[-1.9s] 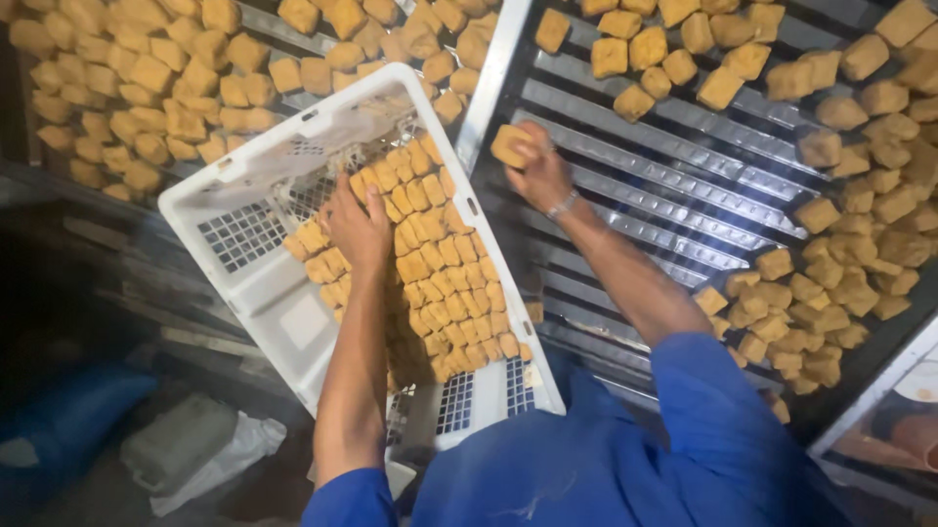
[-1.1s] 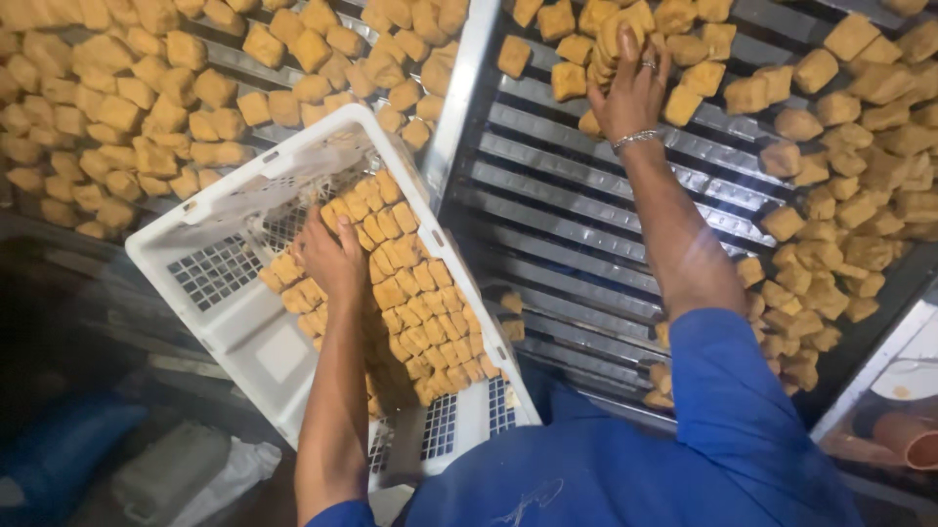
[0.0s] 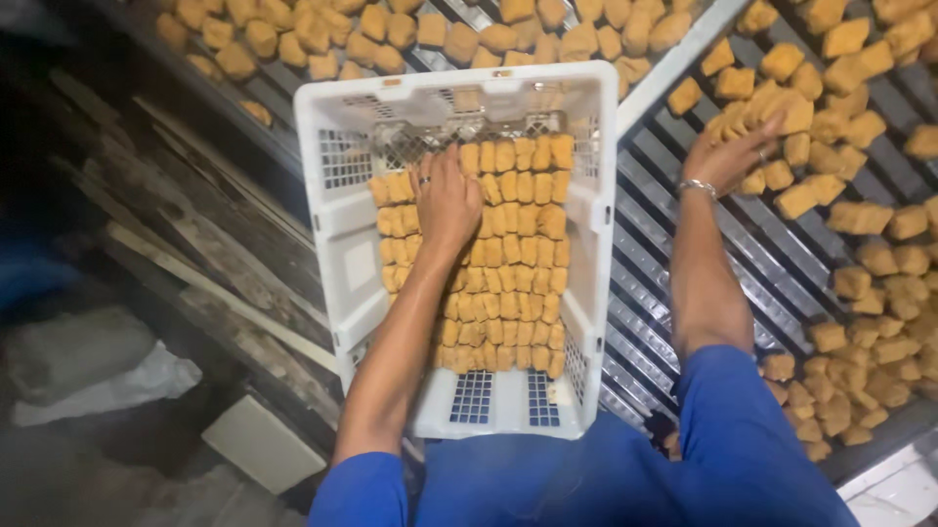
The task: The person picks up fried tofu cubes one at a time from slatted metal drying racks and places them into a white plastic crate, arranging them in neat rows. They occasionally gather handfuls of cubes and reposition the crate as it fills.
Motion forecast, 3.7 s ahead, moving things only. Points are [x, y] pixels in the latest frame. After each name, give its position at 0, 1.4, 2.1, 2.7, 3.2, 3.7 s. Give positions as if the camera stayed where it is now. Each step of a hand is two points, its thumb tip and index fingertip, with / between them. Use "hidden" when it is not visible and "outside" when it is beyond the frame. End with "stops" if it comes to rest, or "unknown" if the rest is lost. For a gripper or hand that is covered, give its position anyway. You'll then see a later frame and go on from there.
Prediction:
white plastic crate: [462, 249] [496, 248] [464, 249] [416, 231] [390, 218] [389, 222]
handful of fried tofu cubes: [759, 114] [448, 167] [479, 157] hidden hidden hidden
cluster of fried tofu cubes: hidden hidden hidden [790, 431] [680, 345] [604, 266]
left hand: [467, 176]/[449, 145] [424, 148]/[426, 152] [457, 148]/[451, 139] [413, 159]/[395, 131] [313, 200]/[277, 166] [284, 192]/[238, 166]
right hand: [716, 121]/[804, 107] [449, 170]/[437, 148] [490, 169]/[475, 139] [562, 221]/[584, 183] [744, 338]/[775, 358] [846, 298]/[861, 294]

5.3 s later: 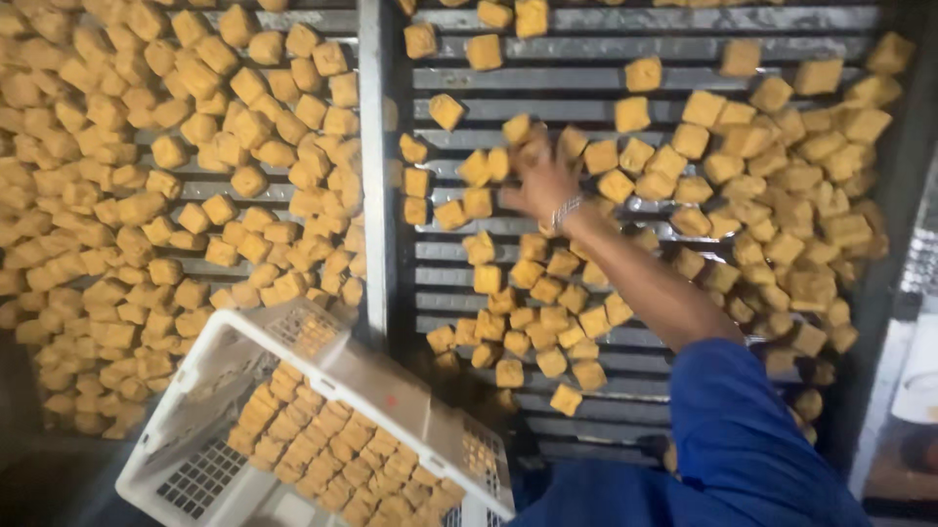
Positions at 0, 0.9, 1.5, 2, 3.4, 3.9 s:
white plastic crate: hidden [319, 405] [317, 406] [315, 404] [312, 415] [310, 426]
handful of fried tofu cubes: hidden hidden hidden hidden [599, 275] [631, 241]
cluster of fried tofu cubes: [535, 307] [498, 323] [502, 346] stops
fried tofu cube: hidden [696, 369] [647, 334] hidden hidden hidden
right hand: [506, 176]/[515, 141] [528, 357]/[528, 329] [655, 333]/[652, 308] [803, 287]/[856, 265] [583, 281]/[603, 265] [614, 257]/[630, 231]

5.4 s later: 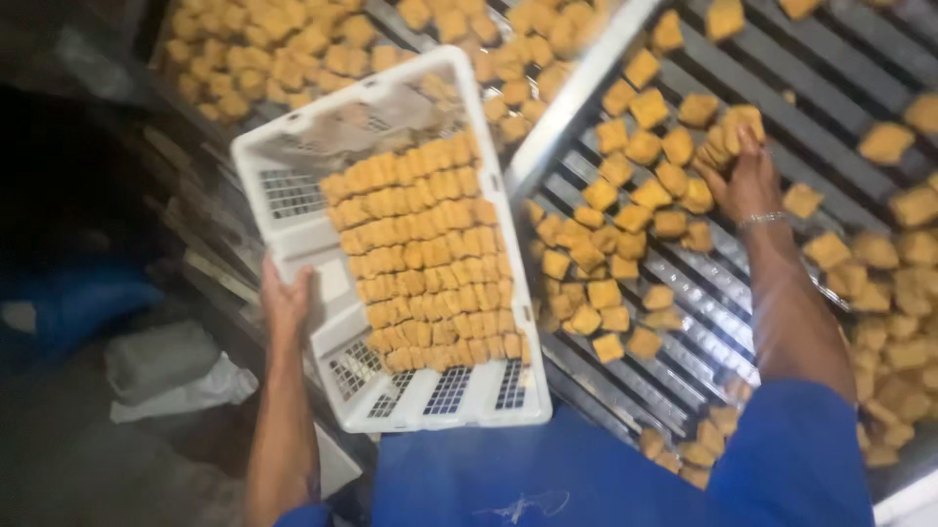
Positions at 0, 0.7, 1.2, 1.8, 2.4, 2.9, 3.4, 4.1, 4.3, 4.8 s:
white plastic crate: [399, 249] [425, 255] [472, 248] [466, 249] [474, 217] [477, 223] [447, 257] [404, 241] [400, 236] [391, 223]
handful of fried tofu cubes: [730, 136] [443, 113] [459, 124] [463, 129] [465, 125] [453, 144] [470, 137] hidden hidden hidden
left hand: [309, 267]/[277, 243] [492, 224]/[488, 180] [527, 198]/[530, 185] [514, 196]/[515, 174] [433, 126]/[439, 119] [426, 128]/[434, 121] [453, 157]/[448, 126] [328, 240]/[298, 206] [307, 260]/[268, 231] [302, 256]/[263, 228]
right hand: [696, 171]/[740, 117] [474, 154]/[435, 117] [480, 142]/[449, 127] [505, 174]/[457, 132] [478, 128]/[462, 107] [455, 153]/[447, 125] [698, 204]/[705, 197] [587, 250]/[608, 225] [524, 245]/[540, 210] [639, 266]/[644, 244]

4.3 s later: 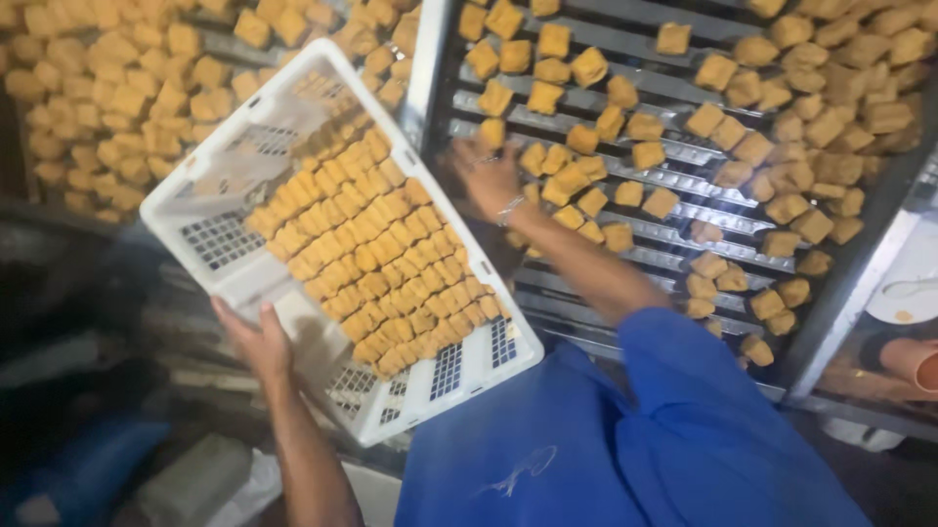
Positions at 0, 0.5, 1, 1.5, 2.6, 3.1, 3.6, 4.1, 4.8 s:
white plastic crate: [343, 246] [330, 239] [324, 237] [325, 240] [329, 258] [332, 261] [344, 249] [353, 245] [337, 271]
handful of fried tofu cubes: hidden hidden [655, 198] [641, 149] [591, 62] [573, 21] [561, 16] [449, 62] [346, 250]
left hand: [264, 308]/[212, 298] [258, 307]/[206, 298] [251, 309]/[202, 301] [254, 309]/[203, 300] [264, 323]/[211, 313] [273, 322]/[218, 312] [283, 311]/[223, 305] [296, 291]/[251, 283] [328, 279]/[305, 250]
right hand: [460, 200]/[459, 161] [570, 168]/[564, 146] [639, 210]/[661, 191] [620, 164]/[652, 145] [584, 85]/[599, 48] [569, 53]/[584, 8] [554, 55]/outside [452, 133]/[491, 20] [393, 260]/[384, 238]

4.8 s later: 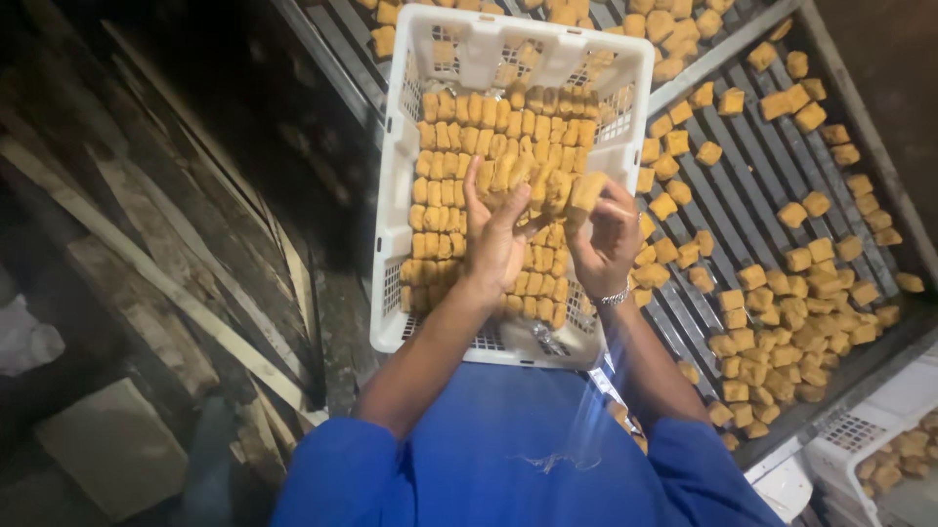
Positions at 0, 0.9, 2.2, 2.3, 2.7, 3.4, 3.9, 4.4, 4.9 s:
handful of fried tofu cubes: [542, 184] [539, 198] [569, 221] [572, 223] [577, 211] [570, 217] [550, 100] [454, 90] [447, 110]
left hand: [520, 192]/[481, 158] [548, 204]/[485, 166] [525, 210]/[530, 188] [524, 216]/[532, 195] [526, 208]/[532, 187] [518, 204]/[539, 186] [508, 152]/[491, 114] [504, 176]/[483, 144] [461, 150]/[458, 128]
right hand: [570, 220]/[595, 200] [552, 237]/[592, 231] [537, 253]/[610, 236] [535, 251]/[612, 233] [545, 237]/[612, 216] [540, 249]/[608, 231] [533, 138]/[556, 96] [470, 117]/[443, 91] [462, 127]/[442, 104]

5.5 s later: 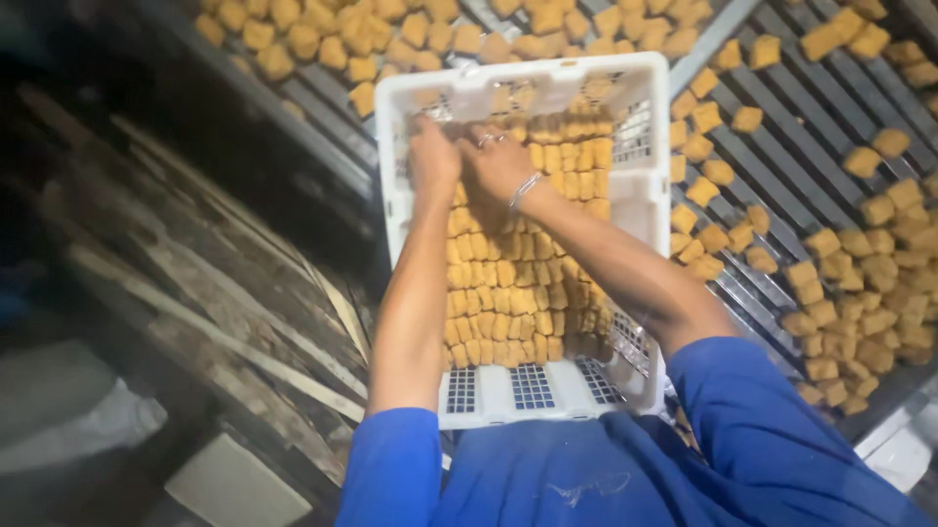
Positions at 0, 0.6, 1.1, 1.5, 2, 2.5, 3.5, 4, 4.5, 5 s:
white plastic crate: [528, 242] [479, 211] [442, 209] [405, 210] [364, 220] [361, 233] [358, 232] [392, 229] [405, 192] [421, 180]
left hand: [447, 128]/[431, 127] [473, 171]/[437, 127] [360, 261]/[319, 226] [312, 264]/[292, 262] [265, 291]/[254, 283] [266, 303]/[251, 295] [270, 304]/[257, 295] [303, 293]/[291, 283] [301, 263]/[287, 259] [308, 237]/[298, 229]
right hand: [471, 164]/[456, 140] [791, 302]/[793, 294] [565, 276]/[556, 258] [584, 305]/[598, 267] [564, 317]/[560, 297] [483, 283]/[489, 262] [528, 320]/[516, 292] [546, 342]/[542, 325] [735, 319]/[734, 313] [637, 360]/[661, 359]

